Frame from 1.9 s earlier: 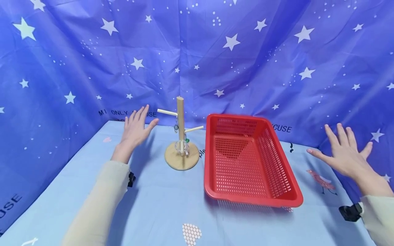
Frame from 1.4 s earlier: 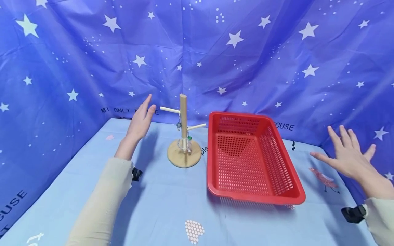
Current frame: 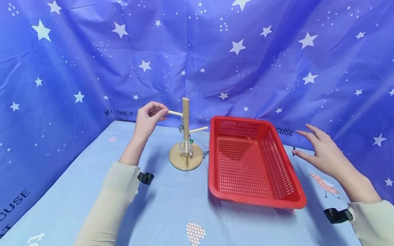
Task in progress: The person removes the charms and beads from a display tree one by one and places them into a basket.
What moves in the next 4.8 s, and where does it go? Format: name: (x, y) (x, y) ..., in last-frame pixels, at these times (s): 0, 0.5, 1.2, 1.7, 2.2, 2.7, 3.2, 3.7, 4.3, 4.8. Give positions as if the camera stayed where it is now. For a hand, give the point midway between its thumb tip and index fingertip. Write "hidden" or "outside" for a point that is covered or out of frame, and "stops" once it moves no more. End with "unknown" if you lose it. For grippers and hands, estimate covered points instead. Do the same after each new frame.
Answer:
right hand: (299, 142) (283, 138) (260, 130) (251, 129) (238, 129) (223, 132) (214, 130) (204, 129) (196, 129) (195, 131)

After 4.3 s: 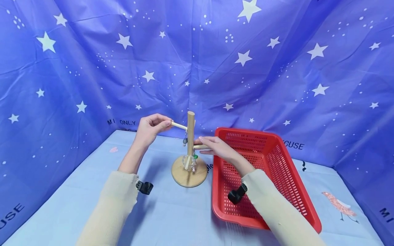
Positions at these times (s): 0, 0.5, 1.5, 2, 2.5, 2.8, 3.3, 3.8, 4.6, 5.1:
green and white charm keyring: (195, 157) (196, 157) (199, 159) (206, 158) (213, 158) (215, 155) (234, 147) (237, 151) (229, 166) (228, 163)
right hand: (199, 141) (199, 142) (204, 147) (209, 146) (217, 146) (224, 142) (238, 133) (243, 140) (237, 156) (236, 152)

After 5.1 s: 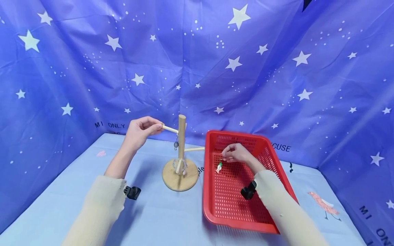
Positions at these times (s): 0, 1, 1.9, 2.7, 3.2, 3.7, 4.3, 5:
right hand: (227, 155) (232, 147) (224, 142) (199, 156) (188, 158) (186, 156) (183, 162) (183, 164)

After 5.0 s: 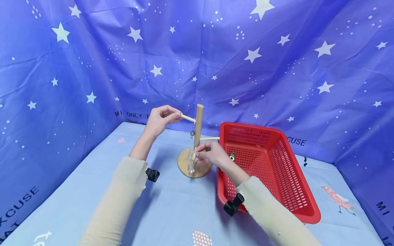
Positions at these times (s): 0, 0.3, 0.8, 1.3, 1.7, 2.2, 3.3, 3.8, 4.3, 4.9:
clear pink bead bracelet: (192, 162) (192, 163) (193, 167) (193, 167) (199, 163) (212, 155) (238, 144) (241, 146) (243, 155) (245, 158)
right hand: (200, 154) (199, 155) (198, 159) (198, 161) (204, 156) (219, 146) (245, 136) (248, 138) (246, 147) (249, 152)

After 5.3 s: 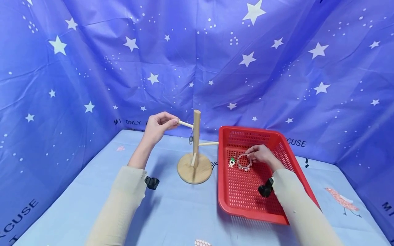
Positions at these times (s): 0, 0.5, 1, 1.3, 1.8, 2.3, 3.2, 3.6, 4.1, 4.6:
left hand: (179, 120) (180, 119) (179, 119) (180, 119) (180, 119) (181, 119) (181, 129) (186, 134) (194, 140) (178, 123)
right hand: (250, 157) (253, 155) (251, 150) (249, 148) (241, 147) (235, 147) (224, 149) (218, 149) (211, 146) (206, 141)

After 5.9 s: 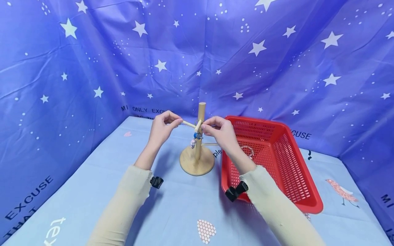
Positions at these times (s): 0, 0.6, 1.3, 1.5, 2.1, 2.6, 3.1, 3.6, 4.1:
blue charm keyring: (197, 135) (195, 136) (193, 141) (193, 143) (196, 145) (203, 144) (213, 143) (225, 140) (237, 138)
right hand: (206, 125) (204, 127) (202, 131) (201, 132) (204, 135) (212, 136) (222, 134) (235, 132) (248, 130)

